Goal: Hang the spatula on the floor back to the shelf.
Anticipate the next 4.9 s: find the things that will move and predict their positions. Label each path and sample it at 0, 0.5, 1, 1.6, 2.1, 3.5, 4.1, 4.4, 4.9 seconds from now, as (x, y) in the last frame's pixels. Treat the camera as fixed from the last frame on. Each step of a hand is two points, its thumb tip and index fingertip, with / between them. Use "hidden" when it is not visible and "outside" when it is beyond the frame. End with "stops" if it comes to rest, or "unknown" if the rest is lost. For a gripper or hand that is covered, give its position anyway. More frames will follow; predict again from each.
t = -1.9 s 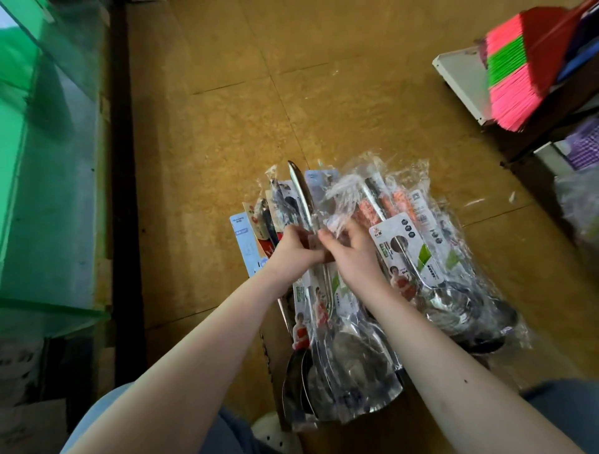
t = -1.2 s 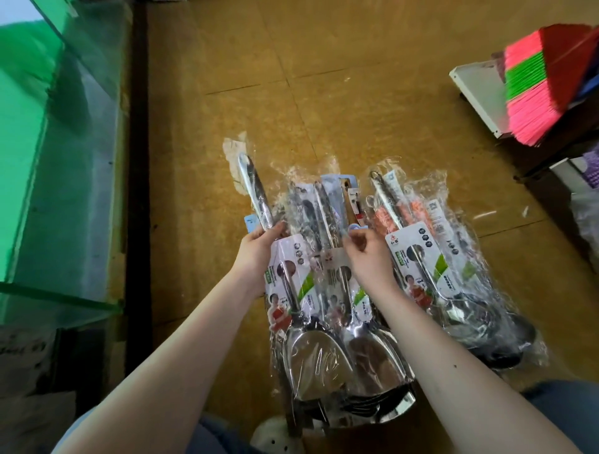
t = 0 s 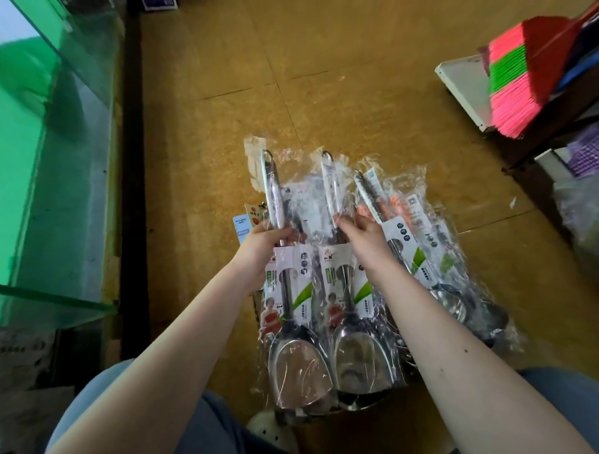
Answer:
plastic-wrapped steel spatula: (285, 281) (402, 186) hidden hidden hidden hidden hidden hidden hidden
plastic-wrapped steel spatula: (345, 276) (529, 183) hidden hidden hidden hidden hidden hidden hidden
left hand: (290, 231)/(292, 230) outside/(416, 70) unknown
right hand: (336, 213)/(340, 211) (513, 58)/(491, 87) unknown

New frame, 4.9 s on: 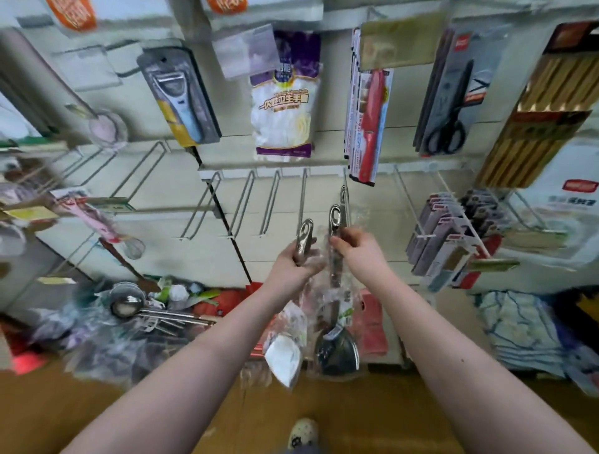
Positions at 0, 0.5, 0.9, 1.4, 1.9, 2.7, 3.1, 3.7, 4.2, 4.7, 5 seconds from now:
plastic-wrapped steel spatula: (294, 304) (299, 301) (309, 295) (316, 291) (318, 287) (324, 262) (327, 248) (327, 254) (325, 285) (327, 308) (332, 304)
plastic-wrapped steel spatula: (335, 290) (337, 303) (348, 303) (352, 306) (355, 304) (350, 262) (348, 251) (345, 237) stops
left hand: (328, 260)/(319, 241) (324, 268)/(324, 259) (338, 260)/(337, 255) (344, 262)/(341, 262) (345, 256)/(341, 261) (342, 236)/(338, 238) (341, 224)/(334, 225) (337, 233)/(336, 232) (342, 255)/(335, 253) (337, 277)/(324, 265) (345, 273)/(331, 264)
right hand: (331, 236)/(332, 230) (329, 254)/(330, 251) (343, 254)/(343, 252) (349, 253)/(347, 252) (350, 251)/(348, 249) (345, 237)/(342, 230) unknown

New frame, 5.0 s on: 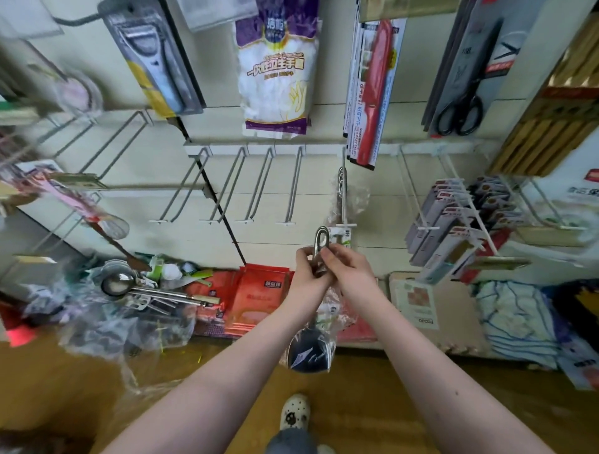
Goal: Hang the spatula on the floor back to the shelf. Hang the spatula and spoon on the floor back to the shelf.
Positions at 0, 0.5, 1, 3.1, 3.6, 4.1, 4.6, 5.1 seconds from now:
plastic-wrapped steel spatula: (319, 301) (318, 298) (334, 289) (342, 230) (339, 234) (339, 234) (339, 234) hidden
left hand: (336, 266)/(321, 256) (331, 262)/(319, 246) (321, 244)/(321, 232) (327, 210)/(330, 207) (328, 223)/(333, 219) (306, 247)/(308, 240) (123, 301)/(131, 289) outside
right hand: (319, 249)/(318, 249) (321, 241)/(317, 244) (339, 241)/(331, 242) unknown

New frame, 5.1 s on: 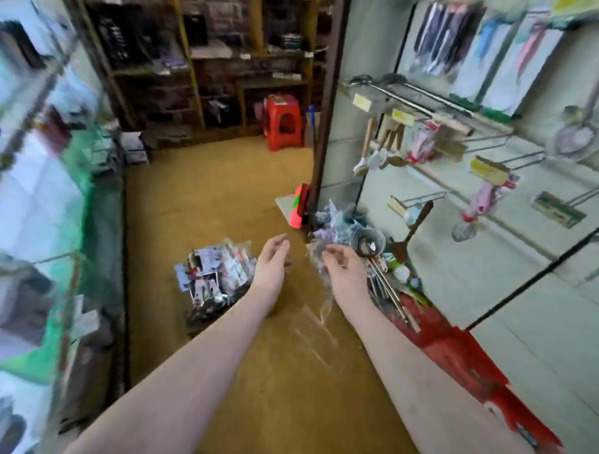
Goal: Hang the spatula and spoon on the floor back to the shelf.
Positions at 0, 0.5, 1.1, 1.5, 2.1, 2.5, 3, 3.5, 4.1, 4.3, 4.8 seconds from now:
black-handled spatula with red and cream card: hidden (208, 283) (208, 283) (208, 283) (208, 283) (205, 282) (208, 283) (202, 277) (196, 269) (190, 256) (175, 169)
wooden-handled spatula with blue card: hidden hidden hidden (211, 267) (211, 267) (216, 276) (218, 276) (211, 272) (208, 262) (208, 252) (201, 174)
left hand: (285, 241)/(290, 236) (153, 246)/(161, 241) (157, 217)/(160, 218) (150, 220)/(154, 222) (189, 274)/(191, 274) (203, 277)/(203, 278) (206, 282)/(204, 283) (202, 274)/(202, 276) (199, 265)/(200, 264) (198, 257)/(196, 259) (187, 162)/(184, 165)
right hand: (321, 250)/(321, 247) (196, 228)/(195, 226) (175, 203)/(174, 204) (179, 214)/(178, 216) (208, 270)/(208, 269) (216, 278)/(217, 273) (217, 280)/(220, 277) (212, 278)/(213, 273) (208, 269)/(207, 265) (208, 258)/(208, 253) (200, 183)/(199, 178)

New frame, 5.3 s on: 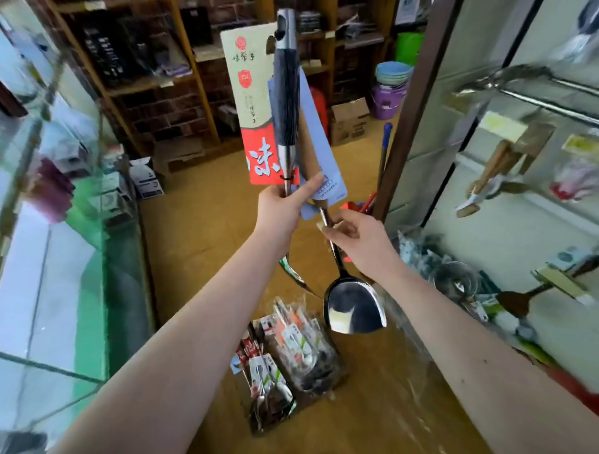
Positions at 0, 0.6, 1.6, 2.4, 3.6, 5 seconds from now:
black-handled spatula with red and cream card: (287, 173) (435, 160) hidden hidden hidden outside
wooden-handled spatula with blue card: (325, 213) (467, 218) hidden hidden hidden outside
left hand: (321, 178)/(305, 189) (490, 183)/(469, 173) unknown
right hand: (321, 227)/(326, 230) (466, 243)/(465, 233) unknown

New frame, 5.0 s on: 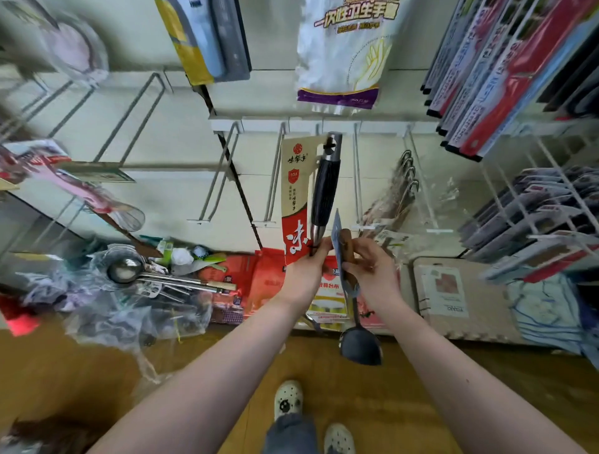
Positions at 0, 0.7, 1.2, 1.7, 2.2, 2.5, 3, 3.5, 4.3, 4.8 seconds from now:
black-handled spatula with red and cream card: (316, 239) (326, 229) (334, 219) (332, 206) (331, 206) (333, 214) (344, 235) (346, 265) (345, 282) (248, 271)
wooden-handled spatula with blue card: (353, 292) (360, 276) (354, 251) (350, 215) stops
left hand: (330, 237)/(333, 247) (338, 221)/(339, 232) (346, 212)/(345, 212) (342, 202)/(345, 201) (342, 202)/(340, 196) (346, 207)/(341, 202) (357, 236)/(355, 227) (356, 268)/(359, 266) (372, 278)/(337, 293) (262, 185)/(261, 170)
right hand: (346, 265)/(346, 246) (356, 246)/(356, 225) (360, 210)/(356, 207) (355, 186)/(352, 177) (353, 183)/(351, 176) (357, 194)/(361, 183) (385, 211)/(378, 198) (353, 213)/(353, 199) (358, 161)/(377, 161) (212, 161)/(251, 170)

